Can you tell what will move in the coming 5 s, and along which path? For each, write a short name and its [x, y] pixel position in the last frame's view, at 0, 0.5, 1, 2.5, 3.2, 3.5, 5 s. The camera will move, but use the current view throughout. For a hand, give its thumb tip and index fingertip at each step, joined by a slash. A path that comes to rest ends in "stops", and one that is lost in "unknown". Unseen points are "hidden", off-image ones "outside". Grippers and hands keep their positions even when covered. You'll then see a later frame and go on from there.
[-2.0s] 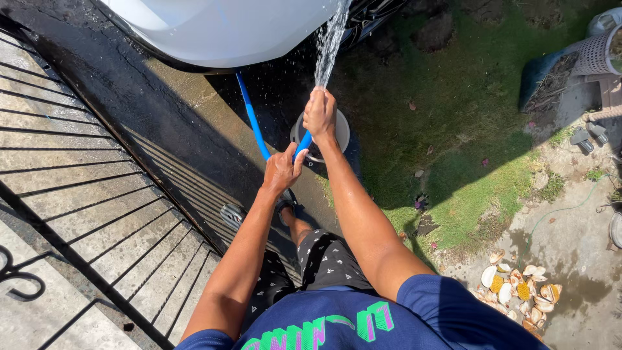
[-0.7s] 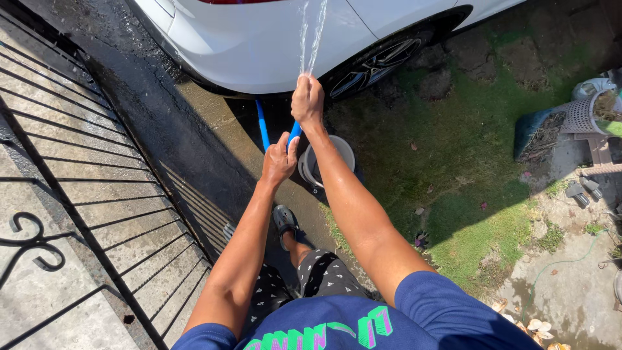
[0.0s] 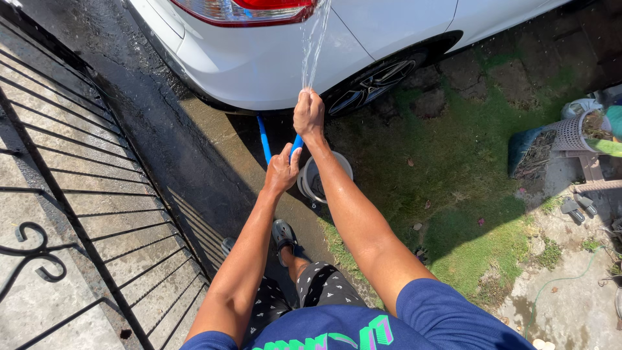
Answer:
blue garden hose: [267, 154] [269, 154] [270, 156] [293, 175] [305, 177] [306, 175] [326, 170]
left hand: [299, 148]/[293, 155] [300, 150]/[295, 157] [306, 154]/[299, 159] [338, 188]/[328, 186] [351, 195]/[341, 193] [354, 193]/[346, 189] [373, 189]/[363, 186]
right hand: [304, 89]/[301, 98] [300, 93]/[297, 104] [310, 95]/[307, 104] [362, 152]/[357, 158] [377, 164]/[371, 169] [379, 163]/[374, 169] [401, 161]/[396, 166]

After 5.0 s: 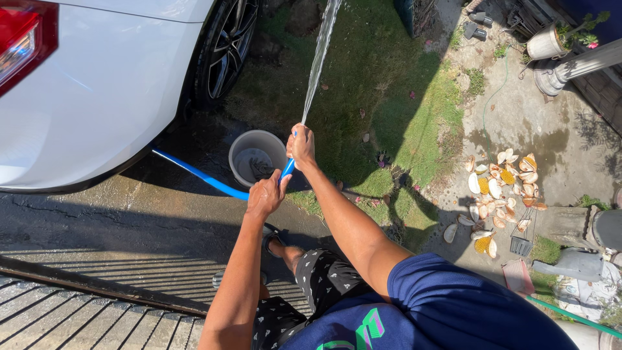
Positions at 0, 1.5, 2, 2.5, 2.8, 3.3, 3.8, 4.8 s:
blue garden hose: [231, 192] [233, 193] [229, 187] [208, 203] [202, 215] [211, 200] [211, 209] [225, 190]
left hand: [289, 176]/[280, 178] [291, 178]/[281, 180] [285, 170]/[276, 171] [250, 184]/[245, 186] [245, 195]/[241, 200] [256, 184]/[249, 189] [253, 195]/[247, 201] [266, 180]/[258, 184]
right hand: [298, 126]/[297, 135] [300, 130]/[298, 137] [293, 120]/[292, 126] [237, 139]/[241, 147] [237, 159]/[239, 166] [249, 149]/[250, 155] [244, 165]/[246, 173] [259, 144]/[258, 151]

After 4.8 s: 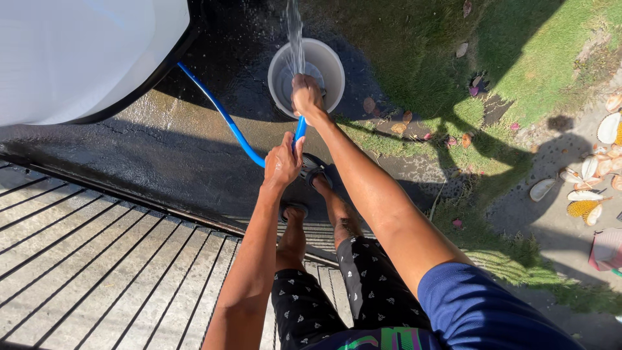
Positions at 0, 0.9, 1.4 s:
blue garden hose: [248, 149] [237, 167] [210, 194]
left hand: [302, 140]/[292, 142] [285, 162]/[278, 165] [234, 175]/[232, 177]
right hand: [298, 77]/[296, 89] [273, 114]/[276, 122] [228, 120]/[233, 127]

